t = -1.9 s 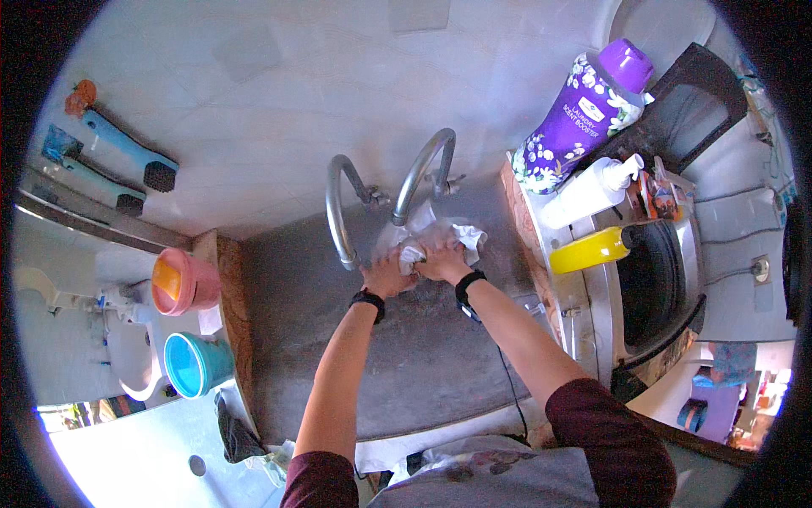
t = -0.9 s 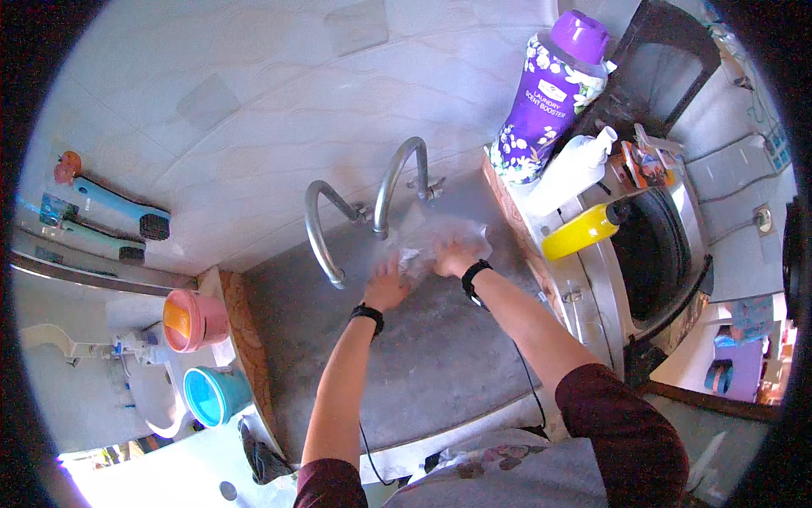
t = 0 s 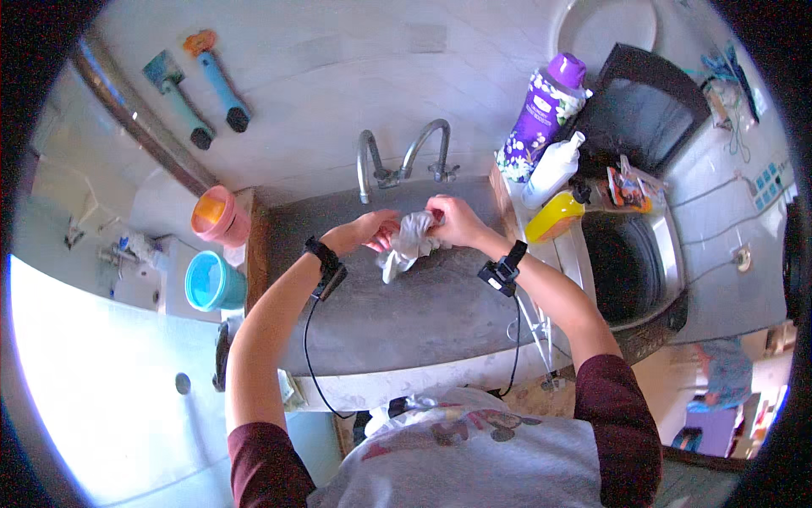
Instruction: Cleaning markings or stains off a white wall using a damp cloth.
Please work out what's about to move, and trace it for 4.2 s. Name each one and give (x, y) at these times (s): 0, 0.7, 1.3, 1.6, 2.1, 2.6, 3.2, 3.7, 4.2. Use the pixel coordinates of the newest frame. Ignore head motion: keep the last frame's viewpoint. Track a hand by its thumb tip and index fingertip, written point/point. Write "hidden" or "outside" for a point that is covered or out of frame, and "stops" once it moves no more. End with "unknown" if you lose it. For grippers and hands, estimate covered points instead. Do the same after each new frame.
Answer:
white garment with a red print: (409, 241) (427, 247) (396, 243) (396, 234) (393, 211) (415, 144) (410, 171) (407, 282) (403, 267)
left hand: (399, 217)/(399, 239) (415, 257)/(402, 235) (395, 221)/(390, 206) (386, 206)/(383, 187) (380, 159)/(375, 137) (328, 78)/(303, 63) (336, 126)/(321, 111) (357, 339)/(359, 336) (347, 306)/(352, 297)
right hand: (425, 230)/(429, 215) (461, 226)/(471, 214) (431, 220)/(417, 195) (423, 244)/(406, 222) (456, 218)/(450, 197) (542, 58)/(544, 35) (510, 109)/(500, 93) (483, 297)/(470, 299) (474, 285)/(467, 282)

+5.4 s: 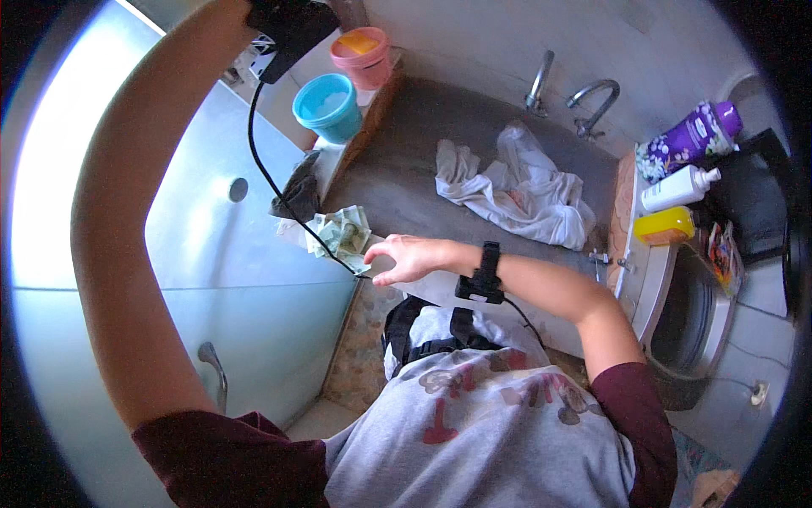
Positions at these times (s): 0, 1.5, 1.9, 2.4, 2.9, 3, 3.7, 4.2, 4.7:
white garment with a red print: (518, 193) (518, 193) (518, 193) (518, 193) (518, 193) (518, 193) (546, 155) (515, 166) (523, 166)
left hand: outside (489, 145)/(492, 143) (385, 230)/(368, 198) (362, 246)/(353, 211) (375, 247)/(367, 205) (401, 246)/(394, 203) (500, 168)/(492, 157) (488, 183)/(486, 151) (503, 180)/(497, 154)
right hand: (379, 282)/(370, 262) (521, 192)/(519, 187) (536, 201)/(537, 196) (532, 194)/(532, 187) (543, 208)/(543, 190) (545, 222)/(546, 198) (589, 133)/(591, 131) (518, 199)/(518, 185) (517, 185)/(525, 174)

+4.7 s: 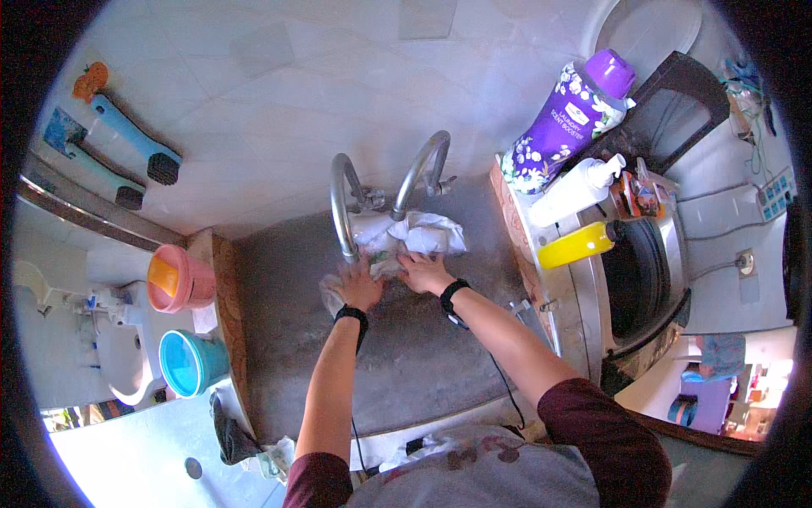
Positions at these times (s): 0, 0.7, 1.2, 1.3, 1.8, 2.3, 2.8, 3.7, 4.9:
white garment with a red print: (396, 245) (395, 239) (408, 253) (418, 249) (420, 191) (399, 256) (441, 257) (417, 299) (408, 311)
left hand: (384, 278)/(364, 255) (379, 264)/(368, 241) (421, 251)/(412, 243) (420, 240)/(415, 234) (463, 188)/(461, 178) (311, 279)/(324, 265) (397, 299)/(452, 327) (407, 295)/(430, 281) (419, 308)/(414, 299)
right hand: (400, 277)/(402, 256) (423, 236)/(437, 237) (417, 251)/(429, 206) (430, 269)/(446, 190) (418, 323)/(403, 275) (462, 235)/(454, 225) (458, 240)/(443, 230) (455, 325)/(445, 300) (429, 356)/(423, 320)

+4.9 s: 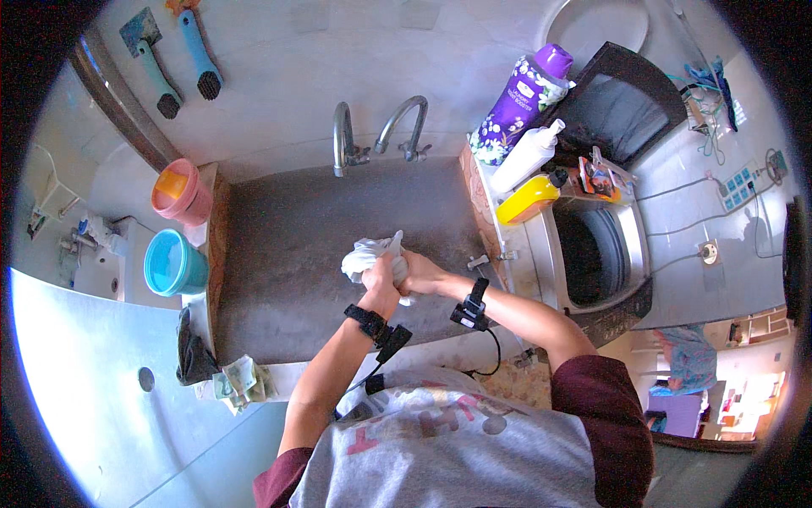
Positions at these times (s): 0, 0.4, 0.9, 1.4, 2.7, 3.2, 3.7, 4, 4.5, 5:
white garment with a red print: (377, 262) (377, 248) (411, 252) (396, 246) (406, 229) (396, 235) (398, 251) (400, 260) (405, 248) (407, 244)
left hand: (388, 252)/(384, 245) (375, 236)/(381, 230) (431, 265)/(422, 232) (398, 262)/(393, 254) (408, 244)/(398, 216) (402, 249)/(386, 218) (404, 275)/(409, 249) (409, 285)/(411, 253) (396, 270)/(390, 245) (406, 253)/(392, 229)
right hand: (392, 290)/(390, 261) (426, 276)/(416, 218) (417, 241)/(400, 212) (412, 246)/(403, 229) (421, 194)/(410, 199) (415, 215)/(416, 198) (419, 235)/(397, 222) (419, 239)/(405, 227) (415, 259)/(417, 246) (415, 259)/(419, 253)

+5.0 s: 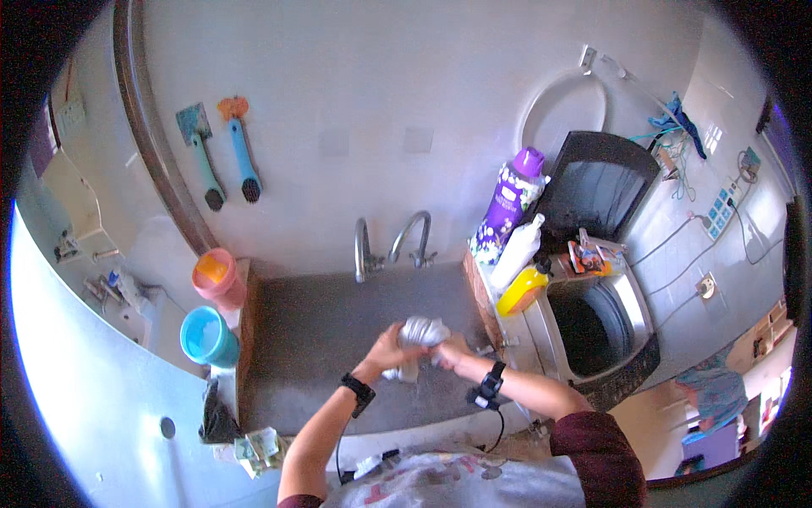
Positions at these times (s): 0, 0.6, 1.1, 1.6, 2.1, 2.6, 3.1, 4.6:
white garment with a red print: (420, 338) (410, 329) (407, 342) (404, 343) (417, 341) (407, 387) (411, 423) (647, 474)
left hand: (419, 345)/(406, 325) (381, 314)/(398, 315) (377, 323)/(399, 322) (376, 325)/(393, 324) (378, 338)/(412, 341) (392, 385)/(410, 375) (407, 422)/(399, 401) (660, 449)/(659, 457)
right hand: (428, 351)/(431, 346) (424, 348)/(425, 341) (419, 365)/(422, 367) (414, 367)/(413, 368) (427, 358)/(426, 364) (420, 418)/(427, 387) (436, 458)/(448, 420) (636, 502)/(642, 491)

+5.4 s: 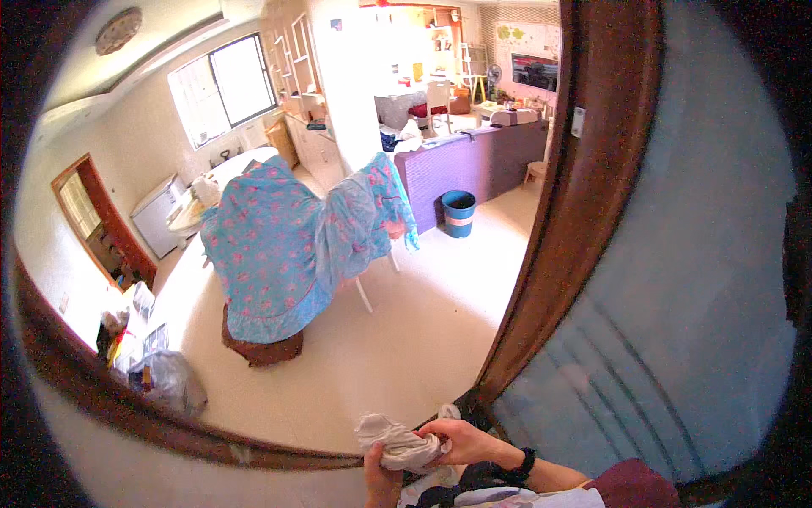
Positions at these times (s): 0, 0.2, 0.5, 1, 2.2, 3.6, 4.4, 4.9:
white garment with a red print: (398, 444) (384, 372) (370, 277) (413, 199) (545, 148) (605, 124) (618, 113) (624, 112)
left hand: (371, 445)/(389, 431) (360, 366)/(375, 360) (351, 281)/(351, 280) (402, 202)/(398, 200) (537, 145)/(536, 150) (597, 129)/(596, 132) (607, 112)/(608, 114) (615, 112)/(615, 113)
right hand: (430, 462)/(418, 436) (413, 387)/(408, 368) (397, 281)/(393, 270) (435, 204)/(435, 194) (554, 142)/(549, 146) (612, 117)/(610, 119) (626, 109)/(624, 111) (631, 111)/(630, 112)

